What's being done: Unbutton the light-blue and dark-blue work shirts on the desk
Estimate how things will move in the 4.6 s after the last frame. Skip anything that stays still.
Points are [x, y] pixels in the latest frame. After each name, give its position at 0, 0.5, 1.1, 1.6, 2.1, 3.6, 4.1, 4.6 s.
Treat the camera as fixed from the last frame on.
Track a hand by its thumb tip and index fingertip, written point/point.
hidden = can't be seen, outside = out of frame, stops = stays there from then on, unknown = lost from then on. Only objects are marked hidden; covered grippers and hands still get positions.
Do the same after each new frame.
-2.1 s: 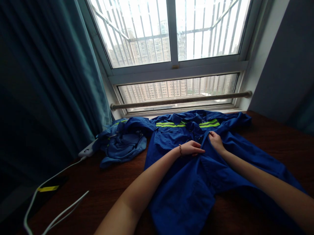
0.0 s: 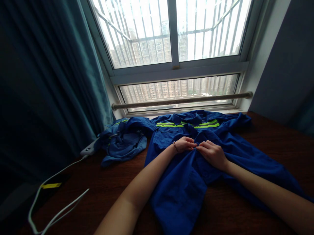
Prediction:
left hand: [198, 146]/[193, 145] [198, 146]/[195, 145] [196, 150]/[196, 147] [196, 150]/[195, 150] [191, 145]/[190, 146] [199, 145]/[198, 144] [200, 147]/[199, 146] [201, 148]/[199, 146]
right hand: [199, 150]/[197, 150] [199, 150]/[200, 152] [200, 149]/[200, 150] [199, 153]/[191, 148] [205, 146]/[199, 143] [203, 150]/[199, 149] [202, 150]/[200, 151] [201, 149]/[205, 152]

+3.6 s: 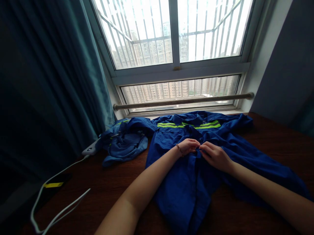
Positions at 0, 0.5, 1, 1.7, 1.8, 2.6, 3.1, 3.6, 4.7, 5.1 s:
dark-blue work shirt with reflective stripes: [201, 158] [201, 158] [201, 158] [202, 158] [201, 158] [202, 159] [202, 158] [203, 155] [209, 165] [206, 167]
left hand: [201, 146]/[200, 145] [201, 147]/[200, 146] [203, 149]/[201, 147] [200, 147]/[200, 144] [199, 148]/[200, 143] [201, 152]/[202, 150] [202, 153]/[202, 151] unknown
right hand: [205, 151]/[200, 150] [203, 151]/[201, 152] [202, 149]/[206, 152] [201, 154]/[198, 145] [201, 154]/[197, 146] [204, 152]/[198, 152] [205, 152]/[201, 153] [225, 132]/[224, 130] [202, 164]/[199, 160] [203, 160]/[205, 162]

